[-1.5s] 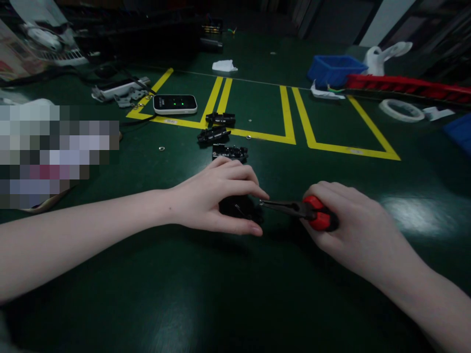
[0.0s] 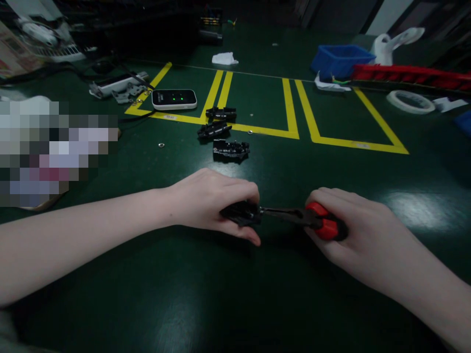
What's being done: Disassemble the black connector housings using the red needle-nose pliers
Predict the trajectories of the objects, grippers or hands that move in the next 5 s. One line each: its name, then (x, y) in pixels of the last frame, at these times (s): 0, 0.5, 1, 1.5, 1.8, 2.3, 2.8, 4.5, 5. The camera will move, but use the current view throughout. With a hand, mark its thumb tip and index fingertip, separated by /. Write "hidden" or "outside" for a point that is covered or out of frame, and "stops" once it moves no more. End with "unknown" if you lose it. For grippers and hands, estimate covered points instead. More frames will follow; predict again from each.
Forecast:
black connector housing: (241, 213) (241, 215) (241, 215) (239, 213) (242, 209) (241, 209) (240, 211) (242, 201) (244, 203)
left hand: (258, 244)/(249, 209) (257, 245)/(246, 215) (258, 248)/(248, 211) (256, 235)/(278, 181) (256, 247)/(267, 191) (254, 249)/(244, 205) (250, 243)/(217, 210) (256, 231)/(280, 194) (258, 232)/(280, 180)
right hand: (309, 227)/(314, 225) (303, 226)/(304, 225) (301, 225)/(304, 222) (303, 225)/(303, 221) (304, 224)/(306, 223) (303, 223)/(305, 219) (311, 224)/(311, 219) unknown

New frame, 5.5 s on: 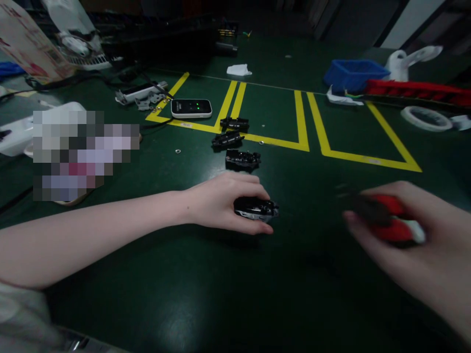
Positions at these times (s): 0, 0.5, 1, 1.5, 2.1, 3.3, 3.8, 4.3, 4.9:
red needle-nose pliers: hidden (324, 223) (321, 226) (323, 228) (322, 226) (350, 206) (341, 198) (386, 194) (433, 240)
black connector housing: (256, 208) (256, 212) (255, 218) (255, 218) (255, 220) (264, 214) stops
left hand: (267, 233)/(270, 211) (267, 241)/(269, 213) stops

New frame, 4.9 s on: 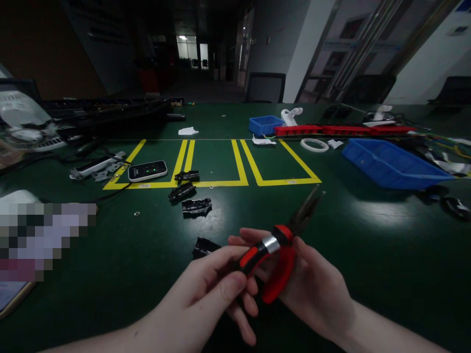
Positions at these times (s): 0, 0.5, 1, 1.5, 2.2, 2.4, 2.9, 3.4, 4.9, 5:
red needle-nose pliers: (281, 243) (299, 257) (276, 237) (259, 241) (269, 247) (265, 254) (264, 254) (262, 257) stops
black connector housing: (208, 250) (208, 250) (212, 257) (207, 261) (193, 267) (192, 268) (192, 267) (190, 268) (194, 273) (193, 273)
left hand: (258, 270)/(270, 263) (242, 280)/(262, 275) (205, 270)/(213, 236) (202, 271)/(205, 237) (192, 276)/(200, 260) (190, 278)/(198, 258) (190, 276)/(198, 260) (204, 288)/(206, 251) (205, 296)/(199, 269) (206, 296)/(199, 269)
right hand: (293, 230)/(249, 229) (278, 307)/(243, 256) (273, 244)/(271, 222) (268, 243)/(262, 216) (264, 259)/(266, 227) (263, 266)/(262, 233) (263, 265)/(261, 238) (260, 267)/(260, 243) (260, 270)/(259, 241) (260, 271)/(258, 242)

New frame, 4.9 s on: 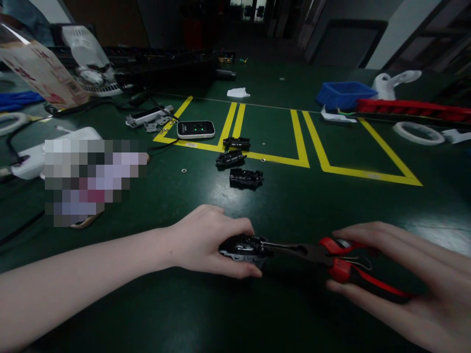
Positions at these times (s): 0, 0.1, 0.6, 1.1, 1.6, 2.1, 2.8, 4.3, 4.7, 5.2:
red needle-nose pliers: (336, 259) (336, 259) (325, 254) (314, 246) (314, 245) (315, 246) (312, 248) (317, 252) (312, 251) (316, 248)
black connector housing: (244, 249) (243, 249) (242, 247) (238, 240) (239, 241) (240, 241) (240, 241) (242, 245) (240, 243) (241, 240)
left hand: (259, 279)/(248, 246) (260, 278)/(248, 246) (259, 274)/(247, 243) (255, 267)/(243, 238) (254, 267)/(244, 237) (255, 266)/(244, 238) (256, 267)/(244, 238) (253, 275)/(247, 244) (254, 271)/(250, 242) (254, 265)/(253, 240)
right hand: (331, 275)/(337, 241) (331, 275)/(337, 242) (321, 275)/(322, 240) (309, 265)/(312, 232) (309, 263)/(312, 231) (308, 265)/(312, 233) (309, 265)/(308, 233) (314, 266)/(313, 236) (309, 266)/(308, 236) (313, 263)/(312, 234)

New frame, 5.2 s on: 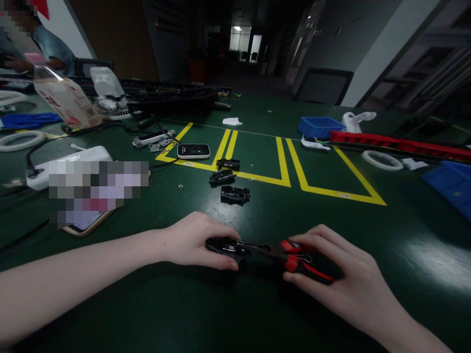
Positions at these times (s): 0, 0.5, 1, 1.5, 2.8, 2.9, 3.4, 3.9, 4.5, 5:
red needle-nose pliers: (291, 256) (290, 257) (289, 252) (286, 249) (289, 251) (289, 251) (285, 248) (289, 249) (286, 248) (297, 241)
black connector housing: (227, 248) (227, 249) (227, 242) (226, 234) (228, 242) (228, 242) (229, 239) (229, 241) (229, 239) (227, 237)
left hand: (237, 270)/(238, 250) (235, 275)/(246, 251) (236, 265)/(247, 240) (241, 252)/(237, 234) (238, 261)/(242, 238) (238, 263)/(244, 240) (239, 259)/(246, 238) (239, 259)/(243, 241) (240, 258)/(246, 240) (240, 255)/(249, 234)
right hand: (288, 269)/(288, 244) (287, 271)/(287, 244) (286, 266)/(287, 239) (280, 262)/(287, 239) (285, 263)/(288, 238) (285, 262)/(287, 239) (281, 260)/(282, 239) (285, 261)/(285, 240) (282, 259)/(284, 239) (289, 253)/(290, 233)

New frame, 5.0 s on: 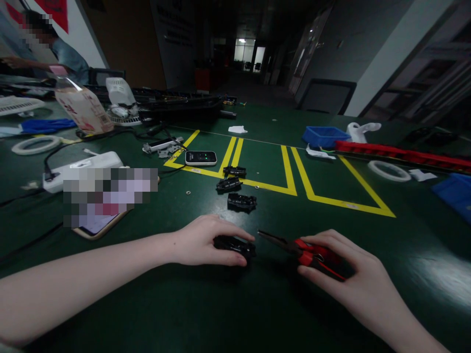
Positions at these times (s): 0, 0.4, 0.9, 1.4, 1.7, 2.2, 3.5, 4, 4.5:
red needle-nose pliers: (305, 252) (326, 255) (321, 231) (292, 265) (293, 269) (304, 269) (298, 264) (322, 256) hidden
left hand: (248, 265)/(257, 244) (247, 265)/(256, 239) (245, 263)/(253, 226) (255, 261)/(267, 227) (252, 263)/(263, 252) (261, 270)/(267, 260) (246, 276)/(258, 232) (243, 263)/(250, 244) (244, 267)/(247, 255)
right hand: (297, 265)/(297, 243) (332, 260)/(314, 237) (349, 254)/(317, 232) (322, 296)/(301, 248) (322, 297)/(318, 239) (344, 325)/(349, 230) (316, 304)/(343, 241) (349, 280)/(360, 234) unknown

